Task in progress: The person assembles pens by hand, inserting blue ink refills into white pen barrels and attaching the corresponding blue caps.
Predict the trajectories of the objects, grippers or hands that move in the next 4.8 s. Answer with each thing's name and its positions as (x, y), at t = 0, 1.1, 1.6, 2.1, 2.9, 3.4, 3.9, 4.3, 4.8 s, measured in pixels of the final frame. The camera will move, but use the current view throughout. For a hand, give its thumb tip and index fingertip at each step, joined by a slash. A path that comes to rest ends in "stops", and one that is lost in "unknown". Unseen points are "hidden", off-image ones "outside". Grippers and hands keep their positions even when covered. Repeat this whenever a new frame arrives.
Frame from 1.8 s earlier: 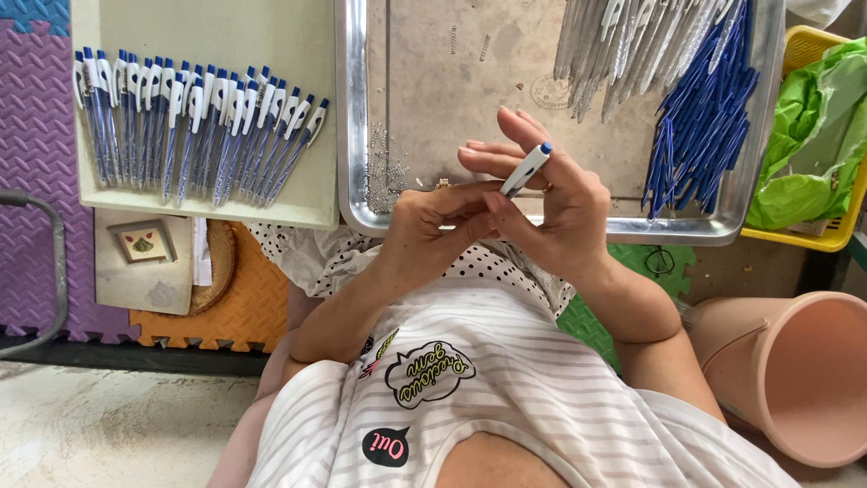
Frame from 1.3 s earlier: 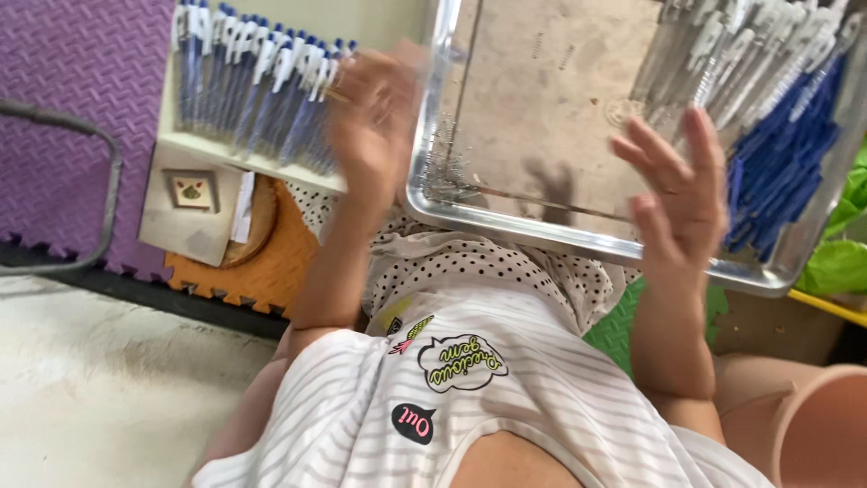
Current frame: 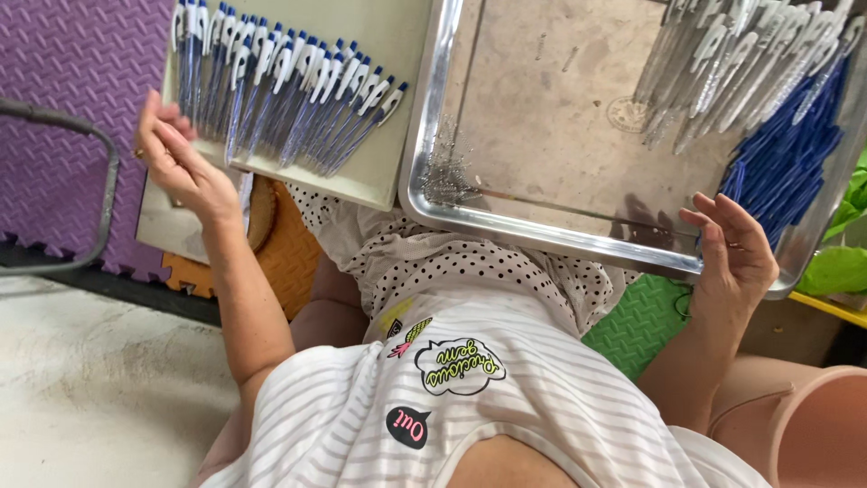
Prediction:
thin blue ink refill: hidden hidden hidden hidden (782, 262) (693, 251) (664, 233) (703, 237) (709, 235)
small metal spring: hidden hidden hidden hidden hidden (615, 235) (631, 233) (638, 232) (645, 231)
left hand: (160, 131)/(153, 97) (490, 109)/(495, 104) (520, 55)/(550, 54) (516, 149)/(519, 142) (605, 245)/(619, 227) (605, 238)/(618, 228) (613, 237)/(628, 233) (679, 136)/(694, 111) (709, 66)/(695, 68)
right hand: (713, 224)/(720, 199) (762, 229)/(738, 239) (748, 210)/(734, 215) (787, 182)/(784, 184) (784, 266)/(786, 264) (689, 254)/(702, 248) (646, 233)/(646, 225) (708, 235)/(712, 227) (718, 233)/(716, 228)

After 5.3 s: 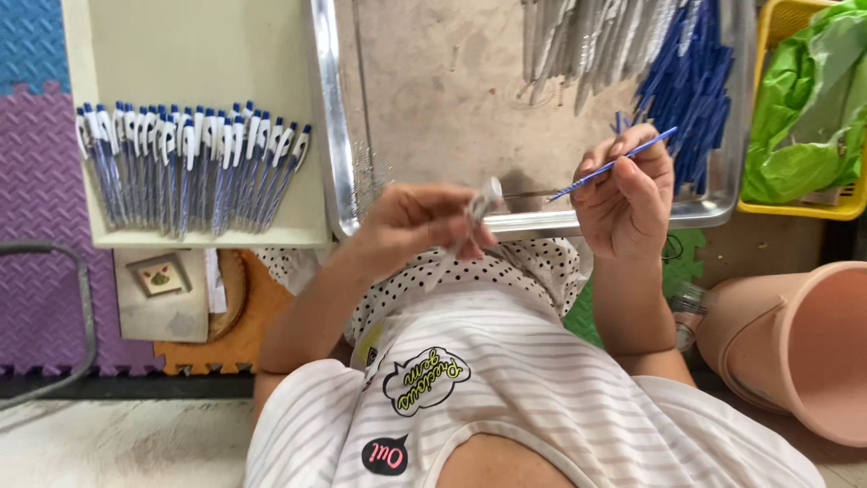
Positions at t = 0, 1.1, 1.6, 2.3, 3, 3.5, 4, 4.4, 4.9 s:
white and clear pen barrel: (473, 217) (458, 229) (440, 226) (382, 224) (381, 230) (400, 234) (479, 180) (459, 188) (481, 213)
thin blue ink refill: (614, 163) (513, 166) hidden hidden hidden hidden hidden hidden hidden
blue plunger cap: hidden hidden hidden hidden hidden (643, 159) (540, 160) (508, 179) (542, 160)
left hand: (466, 228)/(489, 202) (466, 237)/(476, 204) (445, 238)/(452, 211) (381, 224)/(379, 195) (381, 230)/(377, 203) (399, 236)/(400, 207) (508, 209)/(486, 161) (495, 210)/(492, 186) (495, 226)/(509, 214)
right hand: (625, 160)/(622, 152) (496, 194)/(527, 121) (476, 235)/(486, 182) (643, 140)/(642, 148) (633, 150)/(647, 145) (635, 149)/(643, 149) (548, 153)/(548, 158) (515, 172)/(516, 158) (571, 149)/(570, 133)

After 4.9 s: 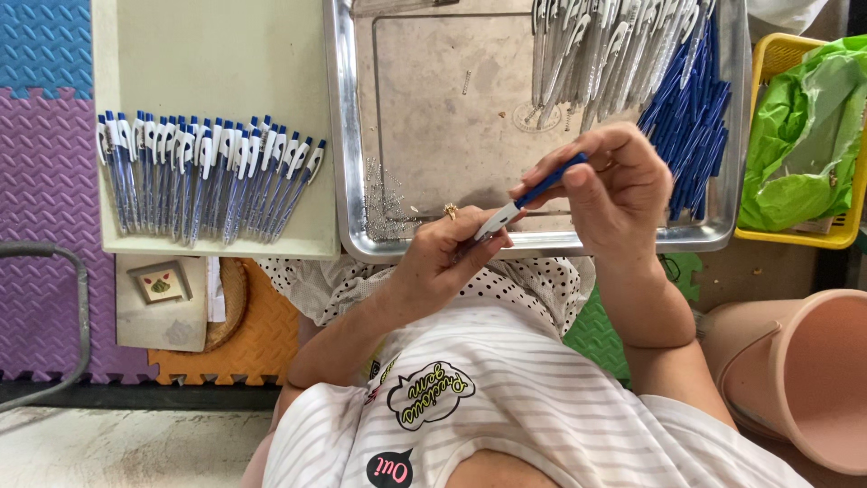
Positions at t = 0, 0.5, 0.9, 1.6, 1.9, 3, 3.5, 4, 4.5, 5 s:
white and clear pen barrel: (489, 228) (494, 224) (496, 222) (497, 217) (491, 213) (496, 212) (514, 232) (508, 224) (477, 201) (415, 161)
blue plunger cap: (550, 179) (528, 191) (522, 188) (519, 191) (518, 183) (523, 183) (551, 209) (538, 201) (494, 172) (413, 131)
left hand: (503, 241)/(515, 229) (503, 244)/(520, 234) (507, 245)/(521, 240) (490, 231)/(510, 211) (506, 228)/(515, 209) (499, 225)/(507, 205) (503, 241)/(519, 208) (497, 234)/(507, 199) (492, 226)/(500, 209) (409, 196)/(414, 172)
right hand: (579, 169)/(576, 154) (525, 198)/(521, 189) (536, 220)/(519, 170) (477, 231)/(479, 172) (556, 176)/(454, 183) (565, 146)/(441, 181) (531, 169)/(479, 201) (541, 184)/(465, 200) (451, 225)/(447, 136) (515, 204)/(506, 122)

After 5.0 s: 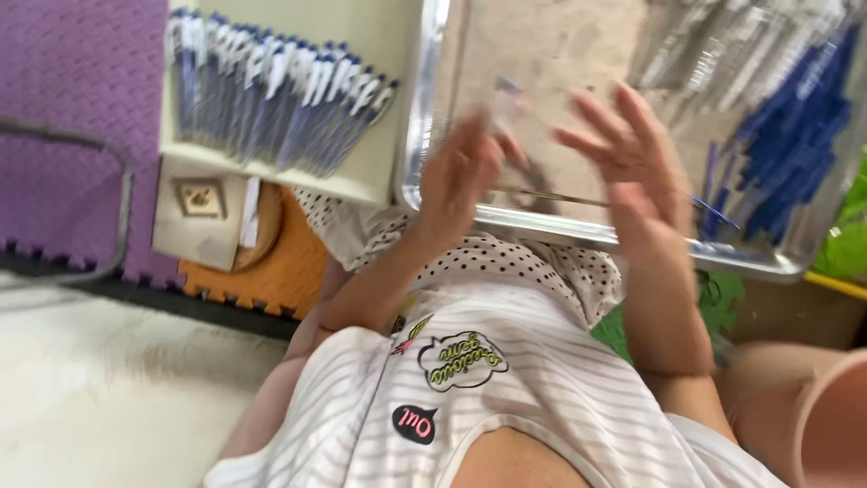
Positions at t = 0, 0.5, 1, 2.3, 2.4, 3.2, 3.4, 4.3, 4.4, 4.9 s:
white and clear pen barrel: (499, 119) (267, 83) (274, 105) hidden hidden hidden hidden hidden hidden hidden
thin blue ink refill: hidden hidden (696, 190) (696, 190) (696, 190) (736, 197) (732, 198) (633, 216) (626, 213) (674, 195)
left hand: (485, 156)/(496, 131) (286, 81)/(270, 52) (402, 254)/(388, 258) (408, 201)/(399, 190) (409, 203)/(398, 190) (445, 134)/(466, 124) (450, 131)/(456, 135) (541, 218)/(551, 205) (544, 217)/(554, 208) (636, 151)/(666, 94)
right hand: (608, 185)/(623, 91) (733, 200)/(737, 151) (766, 204)/(767, 163) (751, 143)/(743, 138) (725, 177)/(721, 172) (744, 197)/(749, 202) (739, 196)/(740, 201) (647, 222)/(647, 213) (626, 219)/(628, 211) (685, 195)/(681, 188)

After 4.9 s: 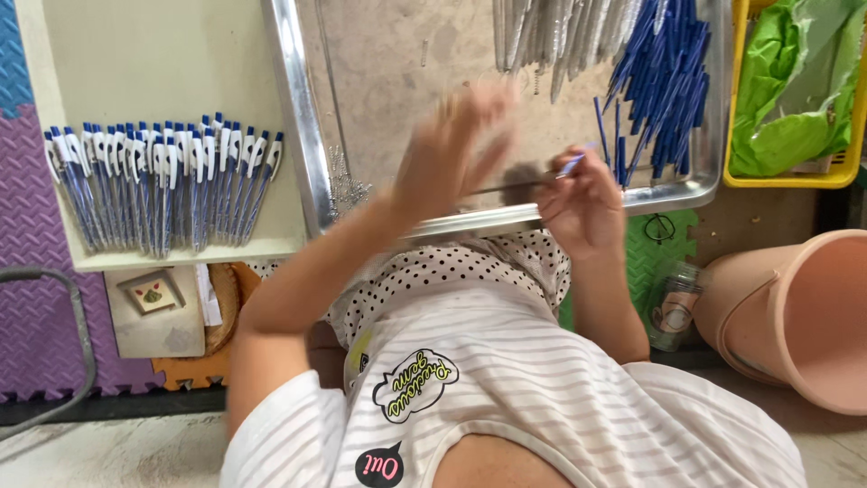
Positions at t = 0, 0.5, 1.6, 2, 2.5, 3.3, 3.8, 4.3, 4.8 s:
white and clear pen barrel: hidden (538, 35) (475, 222) (472, 224) (437, 238) (360, 223) (366, 221) (395, 227) (421, 222)
thin blue ink refill: (570, 165) (607, 160) (578, 158) (526, 157) hidden hidden hidden hidden hidden
blue plunger cap: hidden hidden hidden (614, 170) (614, 170) hidden hidden (611, 159) (460, 242)
left hand: (512, 140)/(510, 85) (509, 33)/outside (459, 257)/(474, 213) (458, 259)/(472, 215) (430, 270)/(437, 229) (373, 250)/(354, 213) (379, 250)/(359, 209) (403, 256)/(390, 211) (426, 256)/(420, 202)
right hand: (579, 163)/(574, 157) (619, 158)/(615, 155) (598, 151)/(591, 145) (512, 178)/(527, 127) (470, 218)/(451, 186) (595, 146)/(607, 144) (633, 151)/(639, 157) (627, 143)/(626, 144) (462, 249)/(467, 233)

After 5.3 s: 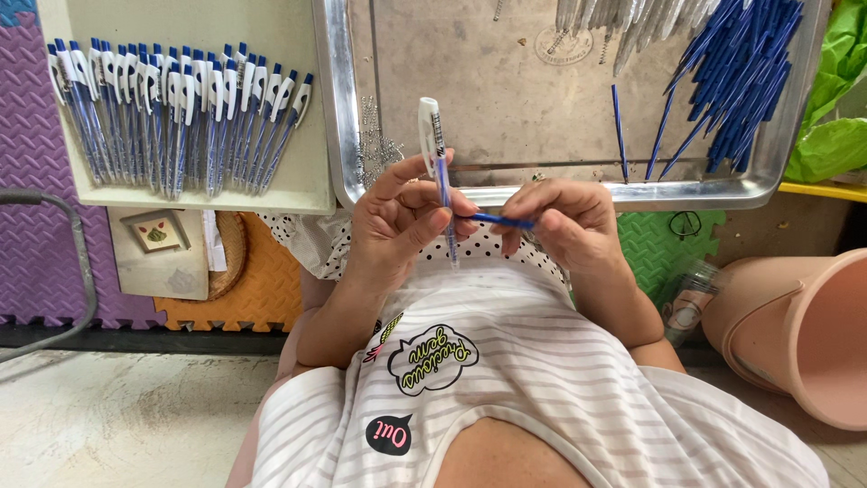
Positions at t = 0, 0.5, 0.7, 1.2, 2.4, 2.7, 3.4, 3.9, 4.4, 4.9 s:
white and clear pen barrel: (442, 176) (474, 199) (493, 224) (494, 232) (504, 232) (505, 218) (508, 193) (501, 182) (500, 192) (491, 173)
blue plunger cap: (501, 221) (561, 187) (539, 200) (536, 206) (551, 165) (555, 153) (536, 142) (526, 137) (521, 136) (516, 134)
left hand: (448, 215)/(445, 151) (476, 238)/(480, 178) (492, 260)/(501, 204) (482, 266)/(498, 228) (487, 268)/(504, 227) (484, 259)/(497, 215) (493, 241)/(494, 199) (489, 219)/(484, 183) (484, 219)/(479, 191) (470, 206)/(469, 180)
right hand: (535, 222)/(516, 211) (550, 201)/(551, 180) (527, 212)/(531, 193) (565, 181)/(547, 174) (553, 187)/(539, 175) (582, 180)/(561, 117) (521, 212)/(540, 123) (487, 212)/(456, 159) (522, 137)/(438, 175) (455, 193)/(431, 147)

